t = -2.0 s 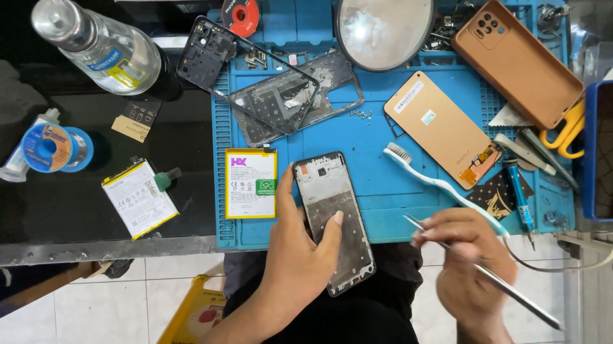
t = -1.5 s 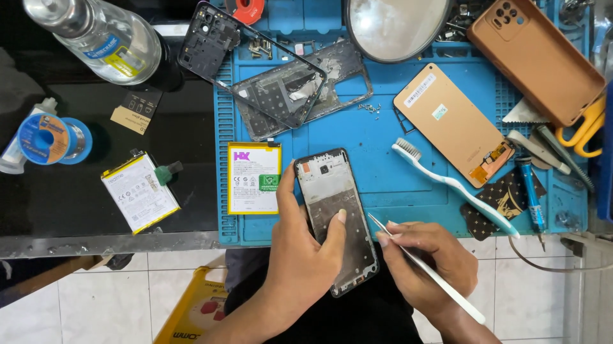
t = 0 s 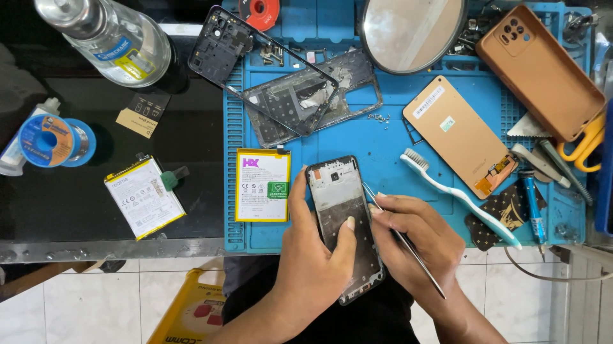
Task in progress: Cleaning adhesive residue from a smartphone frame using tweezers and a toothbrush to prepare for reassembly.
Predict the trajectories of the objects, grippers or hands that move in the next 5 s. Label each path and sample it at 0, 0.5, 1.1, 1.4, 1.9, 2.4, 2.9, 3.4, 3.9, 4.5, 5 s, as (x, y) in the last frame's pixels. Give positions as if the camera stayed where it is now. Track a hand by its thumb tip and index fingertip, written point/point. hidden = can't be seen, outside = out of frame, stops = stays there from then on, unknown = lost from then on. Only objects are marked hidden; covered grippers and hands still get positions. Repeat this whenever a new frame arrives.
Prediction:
long metal tweezers: (405, 242) (407, 242) (407, 241) (407, 242) (400, 236) (402, 243) (396, 237) (393, 244) (395, 229) (406, 256) (409, 242)
right hand: (371, 212)/(378, 219) (371, 210)/(380, 217) (371, 208)/(379, 217) (371, 210)/(380, 219) (370, 198)/(377, 216) (370, 208)/(377, 220) (367, 200)/(371, 217) (370, 200)/(366, 220) (370, 191)/(367, 205) (374, 221)/(383, 236) (375, 205)/(382, 209)

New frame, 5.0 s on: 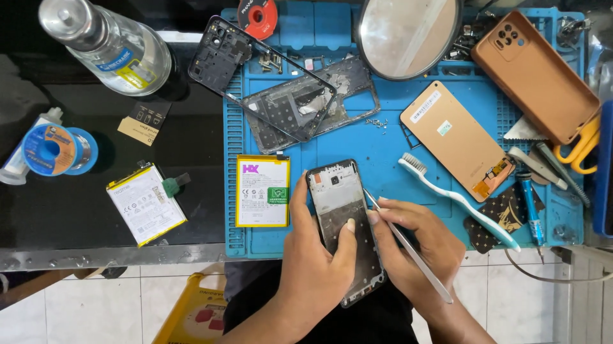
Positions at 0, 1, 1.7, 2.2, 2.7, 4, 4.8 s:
long metal tweezers: (408, 247) (392, 243) (409, 244) (395, 242) (405, 241) (394, 233) (398, 233)
right hand: (374, 210)/(381, 214) (367, 211)/(368, 213) (379, 210)/(382, 215) (367, 210)/(369, 214) (372, 210)/(377, 213) (366, 200)/(368, 202) (367, 202)/(371, 207)

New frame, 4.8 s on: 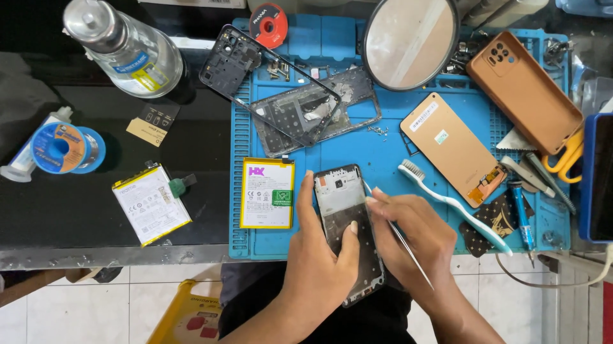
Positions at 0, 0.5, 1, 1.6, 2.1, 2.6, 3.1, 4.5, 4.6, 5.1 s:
long metal tweezers: (398, 235) (409, 249) (404, 251) (401, 241) (408, 255) (399, 236) (390, 233) (411, 223) (411, 221) (417, 219)
right hand: (368, 205)/(372, 210) (378, 217)/(379, 220) (372, 217)/(376, 224) (372, 210)/(375, 213) (375, 225)/(377, 224) (370, 205)/(370, 207) (366, 197)/(367, 202) (374, 193)/(379, 195) (373, 191)/(382, 189) (377, 192)/(385, 195)

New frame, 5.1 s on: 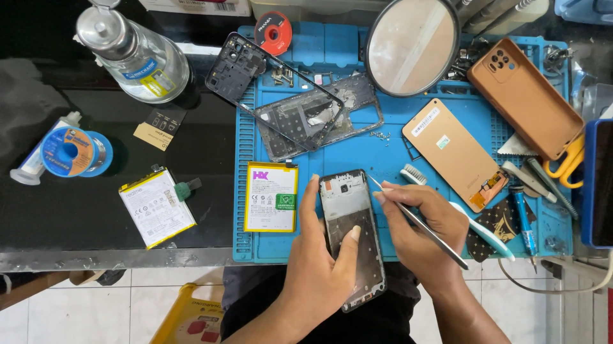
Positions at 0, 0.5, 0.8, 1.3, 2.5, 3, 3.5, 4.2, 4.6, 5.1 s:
black and silver smartphone midframe: (351, 239) (355, 253) (360, 253) (366, 251) (374, 246) (372, 253) (370, 259) (368, 289) (367, 297) (371, 293)
long metal tweezers: (418, 223) (457, 261) (451, 267) (433, 258) (406, 263) (408, 263) (407, 267) (482, 340) (485, 256) (524, 340)
white and teal toothbrush: (459, 209) (459, 209) (459, 209) (459, 209) (459, 209) (459, 209) (459, 209) (459, 209) (458, 209) (448, 265)
left hand: (352, 230)/(316, 177) (353, 255)/(319, 188) (356, 258)/(326, 191) (365, 256)/(341, 193) (372, 267)/(357, 231) (373, 265)/(346, 211) (369, 257)/(338, 198) (370, 275)/(333, 201) (368, 285)/(331, 204) (374, 284)/(338, 204)
right hand: (379, 196)/(386, 199) (405, 222)/(404, 193) (397, 222)/(406, 199) (411, 202)/(414, 204) (405, 207)/(404, 201) (414, 206)/(409, 205) (401, 216)/(403, 215) (432, 317)/(428, 290) (467, 230)/(482, 219) (476, 298)/(480, 269)

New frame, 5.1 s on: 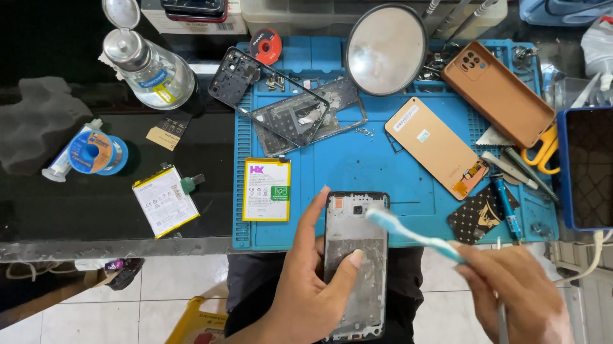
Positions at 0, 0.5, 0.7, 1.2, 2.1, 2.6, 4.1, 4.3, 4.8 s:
black and silver smartphone midframe: (355, 266) (358, 277) (355, 283) (353, 309) (360, 291) (366, 268) (362, 296) (366, 310) (351, 289)
long metal tweezers: (502, 308) (538, 342) outside outside outside outside (520, 331) stops
white and teal toothbrush: (429, 243) (449, 255) (448, 282) (476, 282) (421, 304) (413, 283) (440, 250) (437, 262) (443, 253)
left hand: (356, 256)/(324, 189) (361, 267)/(332, 196) (358, 272)/(326, 200) (357, 296)/(330, 220) (345, 267)/(325, 200) (308, 226)/(376, 201) (334, 275)/(376, 230) (336, 281)/(380, 236) (327, 264)/(356, 221)
right hand: (458, 274)/(459, 245) (487, 287)/(484, 262) (488, 310)/(480, 283) (513, 320)/(504, 290) (449, 325)/(440, 303) (441, 307)/(436, 289) (474, 285)/(468, 264) (471, 288)/(472, 270) (476, 283)/(477, 267)

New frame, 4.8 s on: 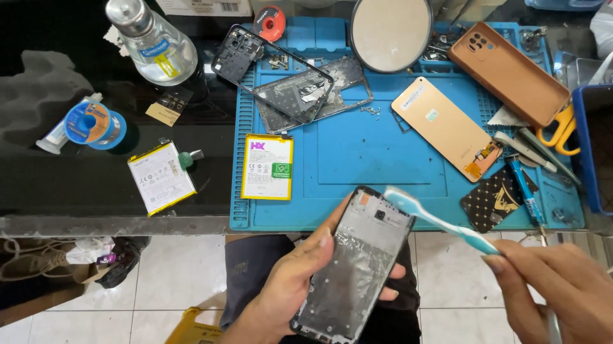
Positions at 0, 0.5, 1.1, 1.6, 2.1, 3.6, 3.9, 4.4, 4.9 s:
black and silver smartphone midframe: (354, 266) (355, 276) (323, 229) (317, 256) (317, 258) stops
long metal tweezers: (552, 320) (528, 285) (481, 216) (505, 254) (442, 236) (426, 255) (427, 256) (421, 250) (437, 248)
white and teal toothbrush: (456, 230) (461, 199) (439, 165) (433, 164) stops
left hand: (328, 233)/(360, 197) (325, 248)/(356, 201) (327, 213)/(328, 165) (321, 230)/(326, 184) (320, 231)/(324, 191) (323, 233)/(328, 192) stops
right hand: (495, 264)/(495, 246) (487, 230)/(495, 210) (457, 183)/(460, 171) (465, 213)/(446, 222) (388, 221)/(400, 220) (376, 232)/(388, 238) (378, 234)/(390, 238) (374, 226)/(383, 234) (383, 227)/(396, 230)

